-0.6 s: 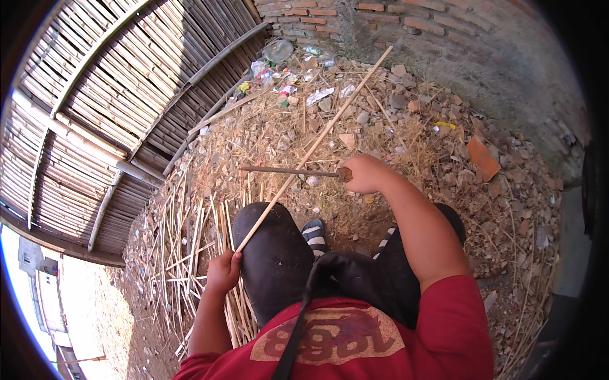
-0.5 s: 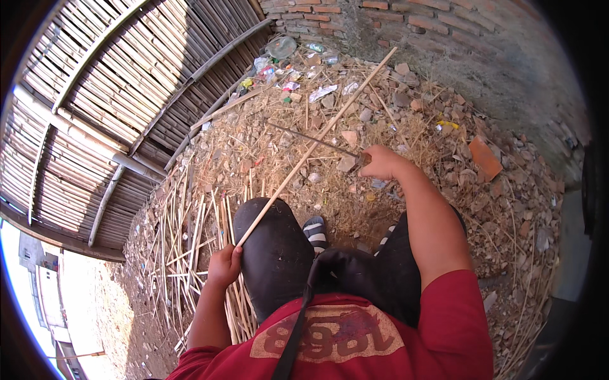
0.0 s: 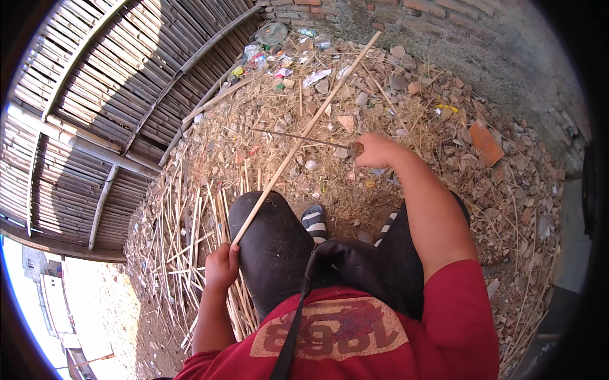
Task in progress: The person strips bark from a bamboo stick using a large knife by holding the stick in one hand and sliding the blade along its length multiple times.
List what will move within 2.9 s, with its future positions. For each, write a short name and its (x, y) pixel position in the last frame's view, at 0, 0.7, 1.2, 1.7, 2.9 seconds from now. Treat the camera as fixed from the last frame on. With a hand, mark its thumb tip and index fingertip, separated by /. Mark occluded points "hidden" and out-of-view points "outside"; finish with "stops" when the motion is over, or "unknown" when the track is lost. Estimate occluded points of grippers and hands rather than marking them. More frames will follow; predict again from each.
long bamboo stick: (303, 136) (301, 126) (305, 149) (317, 160) (326, 158)
large knife: (321, 142) (332, 114) (382, 92) (401, 72) (402, 76)
left hand: (236, 246)/(229, 257) (227, 246)/(222, 257) (217, 257)/(212, 265) (212, 261)/(205, 266) (210, 260)/(202, 269)
right hand: (359, 166)/(356, 159) (372, 138)/(370, 130) (384, 131)/(387, 123) (383, 99)/(383, 102) (386, 97)/(387, 100)

